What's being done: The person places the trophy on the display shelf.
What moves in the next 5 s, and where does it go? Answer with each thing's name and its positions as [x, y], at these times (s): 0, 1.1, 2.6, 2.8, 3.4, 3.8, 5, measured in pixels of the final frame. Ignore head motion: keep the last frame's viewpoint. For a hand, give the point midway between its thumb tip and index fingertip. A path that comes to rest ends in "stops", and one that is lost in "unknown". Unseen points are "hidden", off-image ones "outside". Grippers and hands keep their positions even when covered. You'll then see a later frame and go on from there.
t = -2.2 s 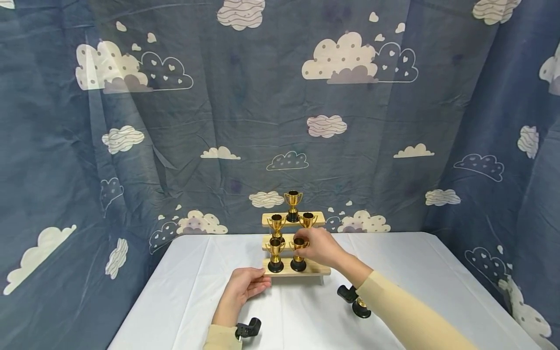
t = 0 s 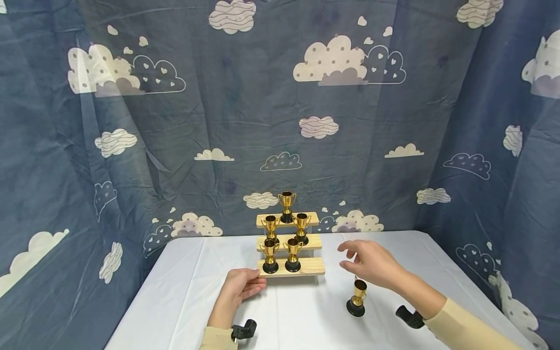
right hand: [347, 257] [357, 284] [361, 290] [361, 289] [360, 288] [360, 287] [360, 282]

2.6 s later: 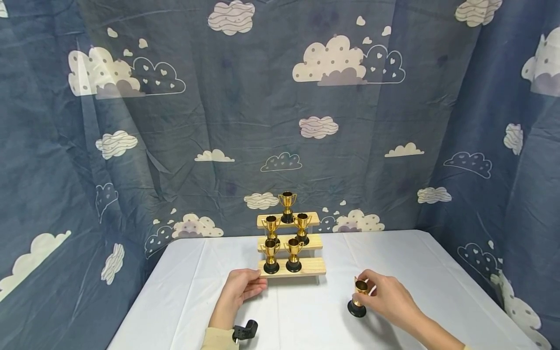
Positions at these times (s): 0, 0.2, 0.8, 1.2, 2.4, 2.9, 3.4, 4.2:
small gold trophy with black base: [360, 298] [359, 298] [359, 299] [359, 299] [356, 294] [351, 287] [343, 280] [334, 269]
right hand: [362, 289] [362, 288] [362, 287] [361, 287] [361, 281] [356, 273] [352, 266] [342, 254]

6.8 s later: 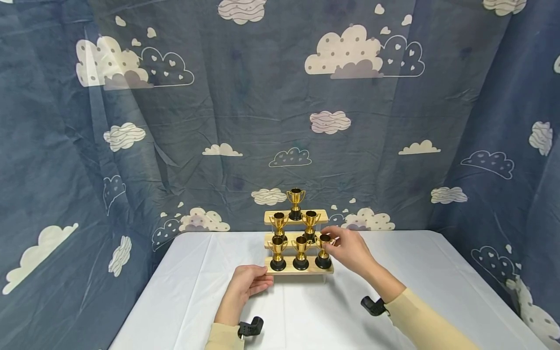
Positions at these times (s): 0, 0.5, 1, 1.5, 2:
right hand: [330, 238] [330, 239] [330, 239] [335, 237] [346, 238]

